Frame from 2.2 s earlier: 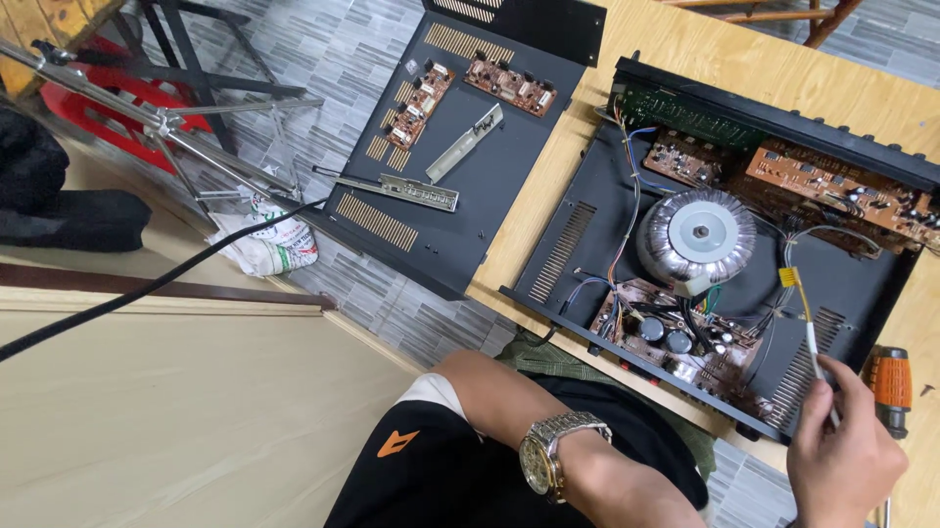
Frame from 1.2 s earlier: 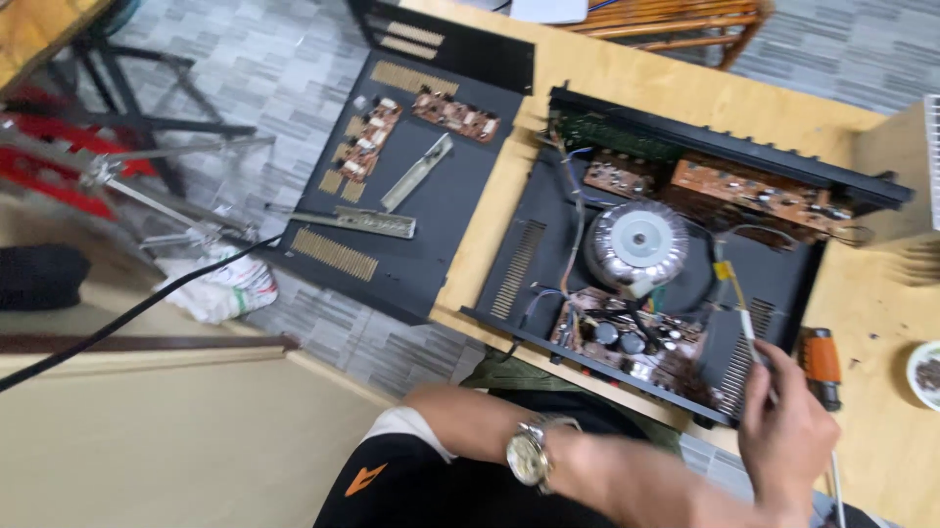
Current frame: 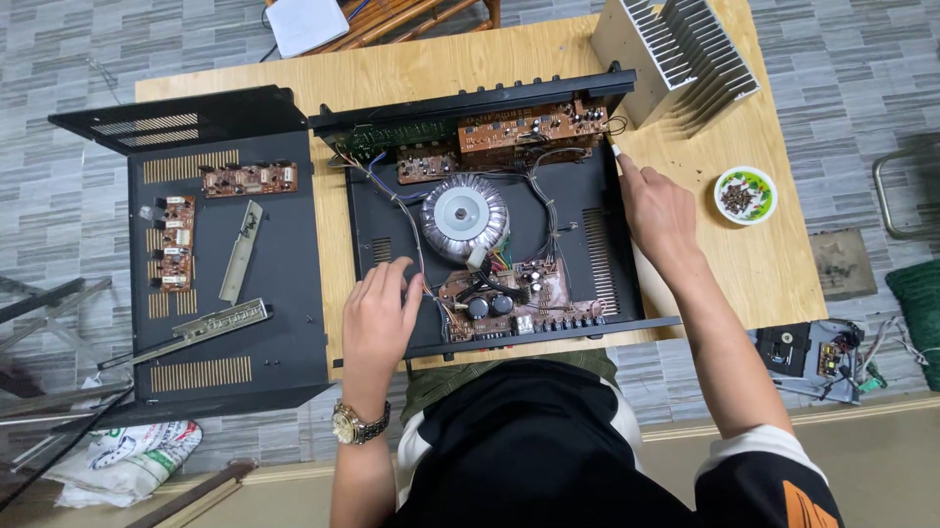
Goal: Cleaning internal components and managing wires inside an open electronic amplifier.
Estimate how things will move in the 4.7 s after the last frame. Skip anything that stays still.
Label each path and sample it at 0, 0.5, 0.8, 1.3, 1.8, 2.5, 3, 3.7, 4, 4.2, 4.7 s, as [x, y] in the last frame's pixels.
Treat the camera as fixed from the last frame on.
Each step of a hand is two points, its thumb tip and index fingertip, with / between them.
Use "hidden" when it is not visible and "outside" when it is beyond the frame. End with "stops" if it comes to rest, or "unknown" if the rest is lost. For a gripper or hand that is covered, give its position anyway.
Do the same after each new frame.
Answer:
small brush with white handle and yellow head: [617, 153] [621, 229] [597, 199] [634, 233] [619, 192] [624, 217] [637, 249] [601, 206] [627, 208] [610, 203] [623, 204]
right hand: [623, 181]/[622, 156] [643, 261]/[628, 238] [624, 225]/[608, 209] [663, 265]/[643, 238] [636, 224]/[625, 203] [644, 241]/[637, 235] [661, 258]/[657, 251] [616, 171]/[618, 181] [634, 173]/[642, 189] [628, 166]/[625, 179] [640, 166]/[640, 180]

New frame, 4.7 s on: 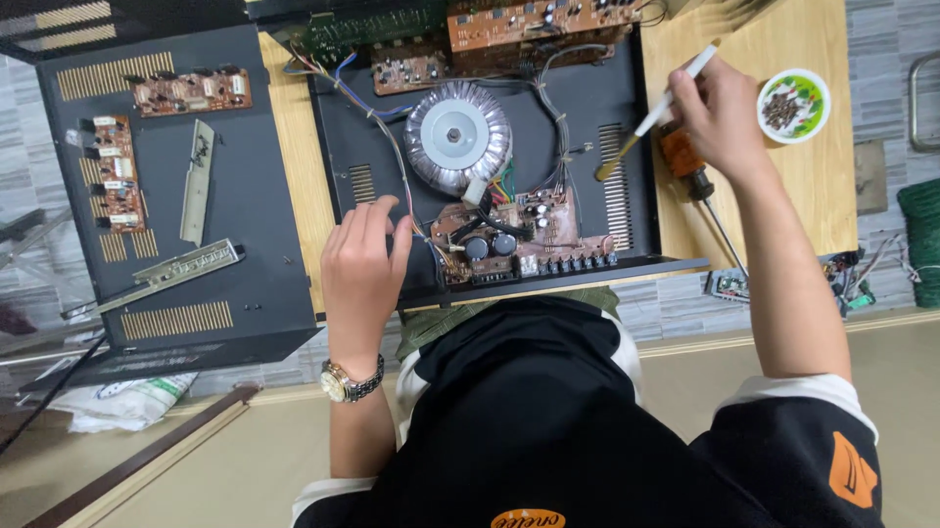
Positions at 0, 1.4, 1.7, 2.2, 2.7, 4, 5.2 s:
small brush with white handle and yellow head: [649, 122] [527, 178] [509, 145] [479, 179] [506, 151] stops
left hand: [404, 218]/[397, 207] [404, 224]/[390, 208] [408, 224]/[388, 206] [404, 227]/[386, 208] [396, 231]/[380, 217] [390, 232]/[378, 226] [390, 232]/[374, 219]
right hand: [676, 72]/[674, 90] [586, 207]/[565, 188] [572, 189]/[531, 154] [536, 215]/[501, 184] [551, 199]/[533, 149] [554, 199]/[537, 156] [551, 203]/[534, 159]

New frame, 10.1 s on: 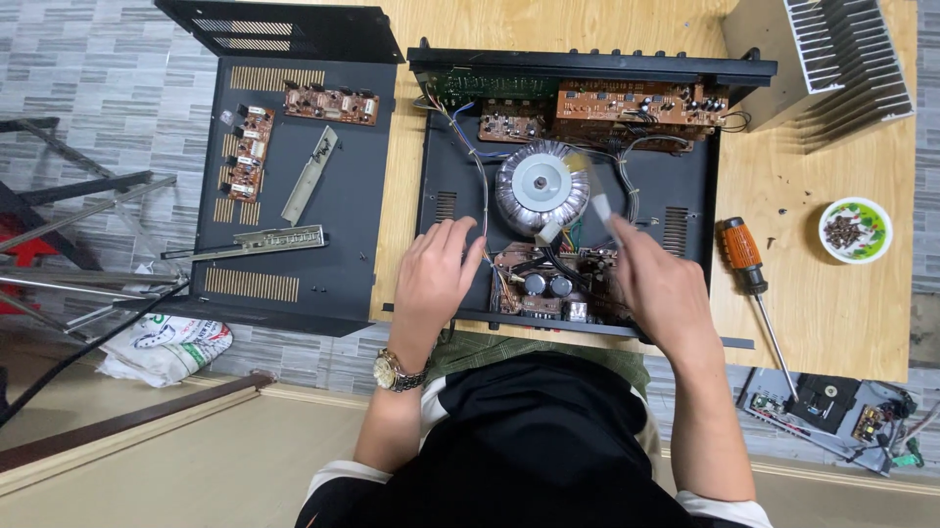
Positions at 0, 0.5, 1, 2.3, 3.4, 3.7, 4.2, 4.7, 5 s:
small brush with white handle and yellow head: [601, 204] [587, 207] [575, 200] [444, 132] [446, 123] [453, 118] [419, 154] [448, 140] [475, 116]
left hand: [484, 241]/[474, 226] [510, 248]/[502, 226] [588, 244]/[580, 232] [431, 140]/[416, 143] [438, 126]/[429, 150] [446, 125]/[435, 135] [410, 159]/[396, 174] [431, 153]/[421, 154] [463, 122]/[455, 123]
right hand: [622, 249]/[609, 220] [613, 261]/[595, 247] [580, 292]/[564, 264] [583, 295]/[584, 250] stops

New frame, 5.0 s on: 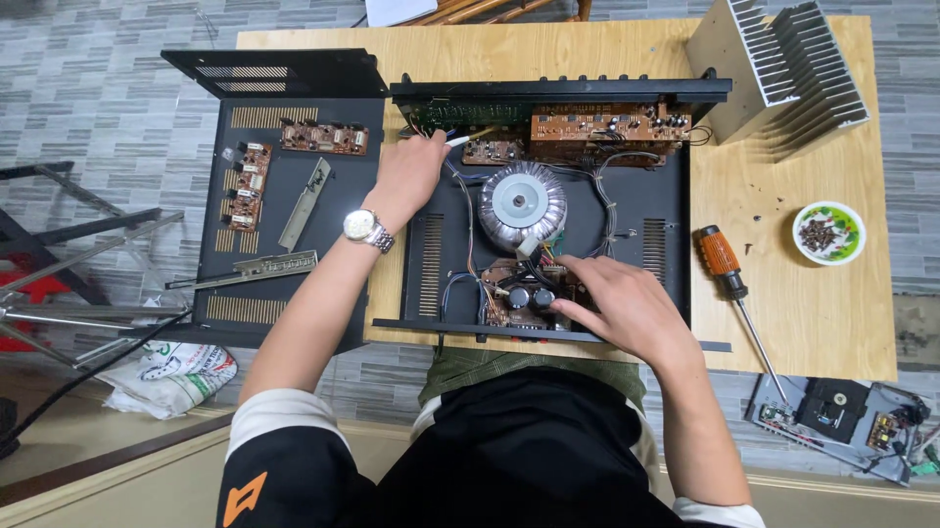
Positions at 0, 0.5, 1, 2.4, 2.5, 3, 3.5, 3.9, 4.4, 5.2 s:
small brush with white handle and yellow head: [457, 142] [447, 148] [463, 145] [475, 149] [463, 154] [428, 252] [353, 288] [378, 235] hidden hidden
left hand: [445, 148]/[438, 150] [434, 152]/[425, 158] [453, 150]/[444, 154] [464, 155]/[454, 154] [452, 160]/[442, 156] [402, 264]/[403, 267] [336, 278]/[319, 289] [350, 231]/[354, 237] [394, 232]/[394, 249] [406, 185]/[415, 181]

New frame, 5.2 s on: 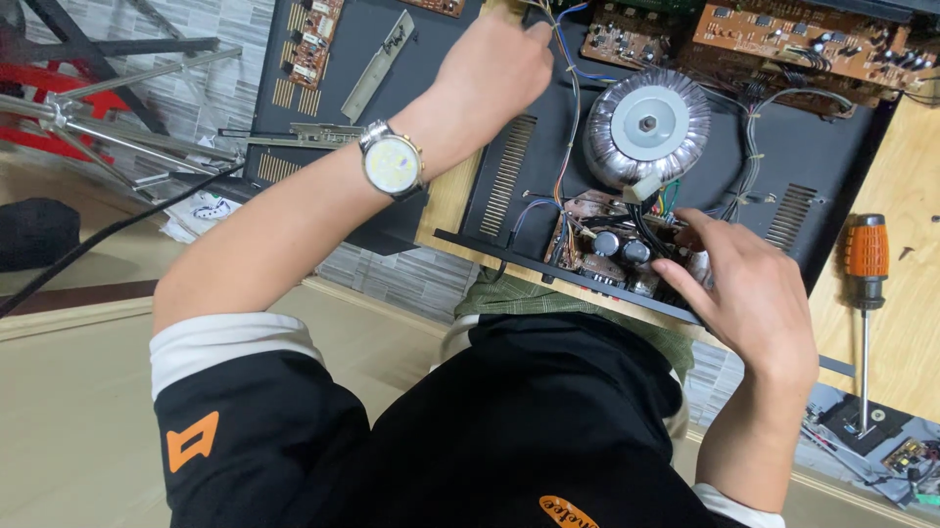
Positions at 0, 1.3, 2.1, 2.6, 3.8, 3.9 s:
small brush with white handle and yellow head: hidden [518, 38] [500, 74] [508, 104] [485, 129] [479, 132]
left hand: [512, 69]/[523, 65] [509, 60]/[512, 74] [471, 100]/[487, 98] [485, 133]/[496, 127] [438, 150]/[464, 147] [439, 146]/[455, 152]

